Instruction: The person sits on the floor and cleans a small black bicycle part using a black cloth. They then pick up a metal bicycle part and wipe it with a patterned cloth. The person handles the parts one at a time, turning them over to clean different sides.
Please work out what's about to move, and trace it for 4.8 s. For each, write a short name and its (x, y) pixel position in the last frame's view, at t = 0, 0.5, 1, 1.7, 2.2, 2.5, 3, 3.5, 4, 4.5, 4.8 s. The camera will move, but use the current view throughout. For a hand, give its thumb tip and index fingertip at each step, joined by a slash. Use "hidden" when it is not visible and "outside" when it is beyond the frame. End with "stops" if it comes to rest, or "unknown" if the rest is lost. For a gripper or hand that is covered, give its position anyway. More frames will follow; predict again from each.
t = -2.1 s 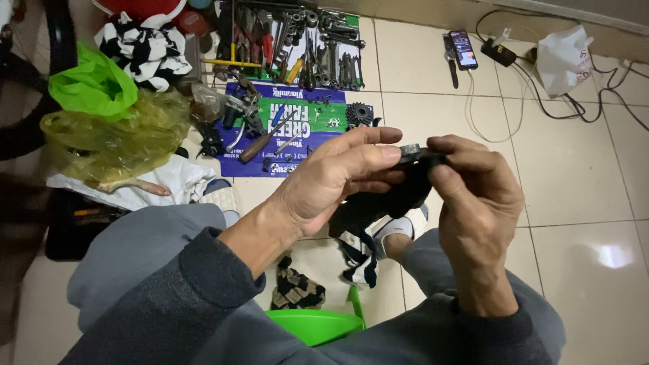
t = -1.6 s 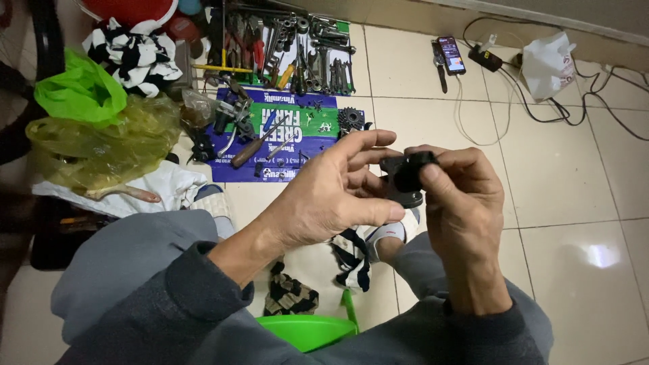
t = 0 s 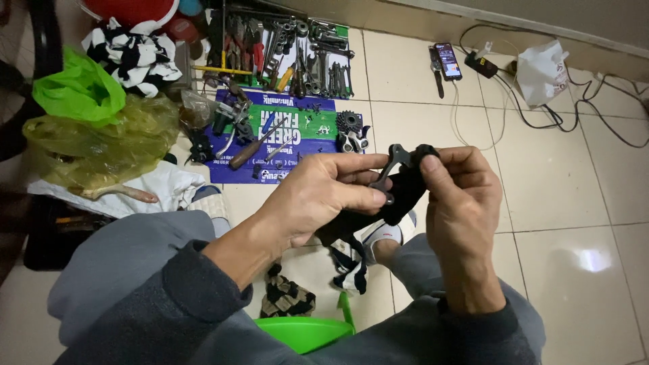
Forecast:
black cloth: (402, 195) (393, 197) (384, 197) (391, 191) (389, 193) (382, 196) (354, 214) (377, 202) (388, 212) (380, 210) (383, 202)
small black mounting bracket: (387, 172) (387, 173) (376, 163) (363, 155) (368, 158) (372, 158) (358, 151) (352, 153) (377, 181) (371, 174) (375, 182)
left hand: (383, 205)/(391, 161) (382, 204)/(395, 165) (368, 182)/(378, 155) (356, 175)/(360, 145) (364, 177)/(369, 146) (356, 172)/(368, 148) (358, 158)/(355, 132) (354, 163)/(343, 129) (372, 206)/(381, 159) (364, 209)/(374, 159) (364, 212)/(377, 161)
right hand: (427, 161)/(432, 161) (405, 165)/(412, 164) (406, 158)/(415, 156) (429, 148)/(433, 150) (408, 154)/(416, 157) (415, 153)/(421, 156) (372, 176)/(381, 176) (399, 169)/(408, 168) (382, 168)/(390, 167) (375, 173)/(381, 167) (388, 160)/(394, 162)

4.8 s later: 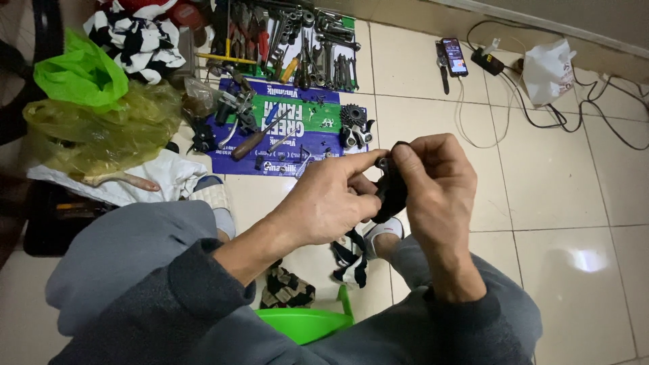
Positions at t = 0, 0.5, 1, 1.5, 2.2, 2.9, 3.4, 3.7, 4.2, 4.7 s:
black cloth: (391, 195) (392, 192) (403, 181) (404, 185) (404, 199) (387, 208) (397, 197) (404, 194) (393, 202) (403, 189)
small black mounting bracket: (383, 174) (383, 172) (390, 176) (393, 179) (386, 183) (384, 183) (372, 165) (375, 173) (373, 171) (374, 179)
left hand: (372, 204)/(386, 154) (371, 205)/(388, 152) (382, 194)/(394, 153) (388, 189)/(403, 164) (380, 184)/(402, 174) (378, 193)/(394, 170) (372, 163)/(385, 157) (377, 172)/(391, 164) (375, 170)/(384, 162) (378, 173)/(384, 165)
right hand: (398, 152)/(404, 155) (400, 147)/(406, 149) (411, 149)/(420, 149) (415, 150)/(425, 153) (414, 161)/(424, 159) (406, 159)/(413, 159) (413, 157)/(423, 154) (416, 155)/(422, 154) stops

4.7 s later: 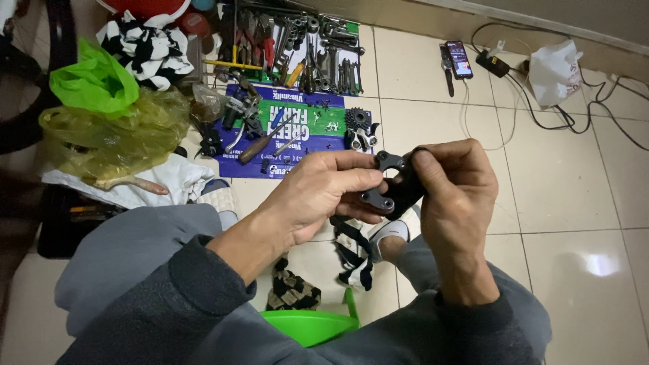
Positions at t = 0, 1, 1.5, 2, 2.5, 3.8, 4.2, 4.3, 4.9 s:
black cloth: (407, 191) (378, 211) (374, 226) (351, 209) (355, 241) (359, 236) (357, 197) (354, 202) (389, 202)
small black mounting bracket: (378, 180) (369, 164) (304, 151) (280, 196) (280, 196) (279, 188) (279, 188) (279, 188) hidden
dark metal brake caliper body with two bolts: hidden hidden (322, 199) (322, 199) (322, 199) (322, 202) (327, 174) (329, 164) (350, 169)
left hand: (382, 175)/(388, 167) (371, 160)/(369, 140) (304, 152)/(302, 141) (280, 198)/(280, 191) (280, 196)/(279, 193) (323, 208)/(318, 193) (335, 178)/(324, 167) (338, 171)/(327, 156) (363, 187)/(361, 164)
right hand: (419, 154)/(426, 156) (411, 158)/(417, 161) (410, 203)/(416, 201) (385, 232)/(392, 232) (395, 280)/(400, 289) (393, 279)/(397, 291) (389, 217)/(394, 216) (394, 217)/(399, 211) (442, 180)/(439, 186)

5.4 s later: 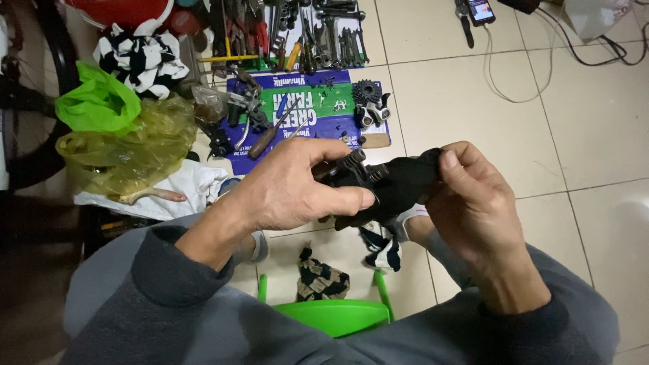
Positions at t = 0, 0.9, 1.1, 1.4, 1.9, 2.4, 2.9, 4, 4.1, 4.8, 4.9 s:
black cloth: (404, 182) (406, 186) (406, 202) (401, 217) (389, 216) (380, 228) (378, 233) (408, 207) (403, 213) (391, 224) (393, 220)
dark metal brake caliper body with two bolts: (351, 172) (384, 177) (385, 182) (376, 174) (375, 183) (383, 185) (382, 194) (367, 170) (369, 170) (375, 171) (376, 171)
left hand: (370, 196)/(359, 185) (390, 203)/(390, 154) (377, 197)/(391, 157) (388, 206)/(390, 153) (374, 200)/(379, 162) (389, 201)/(394, 170) (353, 190)/(386, 176) (377, 200)/(376, 151) (379, 203)/(380, 150) (366, 189)/(383, 144) (366, 190)/(385, 147)
right hand: (445, 156)/(442, 166) (409, 199)/(422, 182) (404, 191)/(415, 180) (433, 182)/(447, 171) (403, 192)/(394, 179) (407, 196)/(410, 187) (398, 208)/(391, 202) (430, 179)/(429, 170) (427, 182)/(422, 170) (415, 190)/(409, 177) (418, 188)/(411, 176)

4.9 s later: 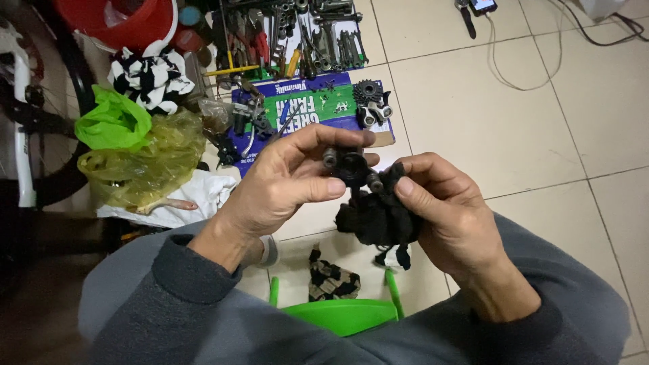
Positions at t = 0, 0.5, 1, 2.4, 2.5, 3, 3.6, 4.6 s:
black cloth: (380, 217) (378, 223) (389, 217) (396, 210) (393, 210) (391, 208) (370, 205) (375, 218)
dark metal brake caliper body with two bolts: (351, 169) (350, 169) (356, 166) (336, 156) (325, 150) (326, 146) (337, 172) (346, 169)
left hand: (343, 189)/(359, 145) (340, 183)/(345, 146) (357, 195)/(353, 157) (352, 180)/(344, 147) (339, 170)/(325, 137) (315, 132)/(330, 143) (325, 141)/(358, 148) (328, 151)/(350, 136)
right hand: (402, 184)/(396, 172) (409, 182)/(399, 172) (406, 187)/(399, 176) (426, 167)/(422, 157) (428, 165)/(425, 160) (415, 167)/(417, 158) (378, 174)/(376, 166) (385, 172)/(391, 172)

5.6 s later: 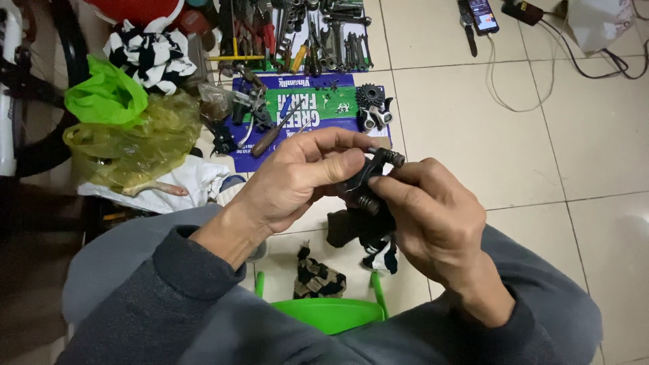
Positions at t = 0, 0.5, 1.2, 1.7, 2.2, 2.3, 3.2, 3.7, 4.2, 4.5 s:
black cloth: (363, 225) (351, 224) (354, 243) (383, 259) (380, 245) (380, 242) (404, 224) (370, 236) (374, 236) (376, 235)
dark metal brake caliper body with two bolts: (365, 177) (365, 177) (376, 215) (363, 214) (367, 210) (367, 202) (372, 202) (365, 197) (381, 196) (369, 201)
left hand: (360, 158)/(374, 148) (361, 152)/(375, 151) (371, 194)/(375, 201) (371, 208)/(374, 193) (369, 200)/(369, 182) (365, 195)/(369, 178) (369, 202)/(373, 179) (369, 202)/(374, 178) (375, 204)/(379, 188) (371, 204)/(377, 185)
right hand: (392, 185)/(376, 185) (394, 184)/(379, 185) (414, 215)/(379, 221) (394, 232)/(386, 226) (386, 220)/(377, 217) (389, 219)/(385, 215) (385, 214)/(380, 209) (384, 217)/(380, 203) (395, 213)/(393, 195) (382, 218)/(380, 215)

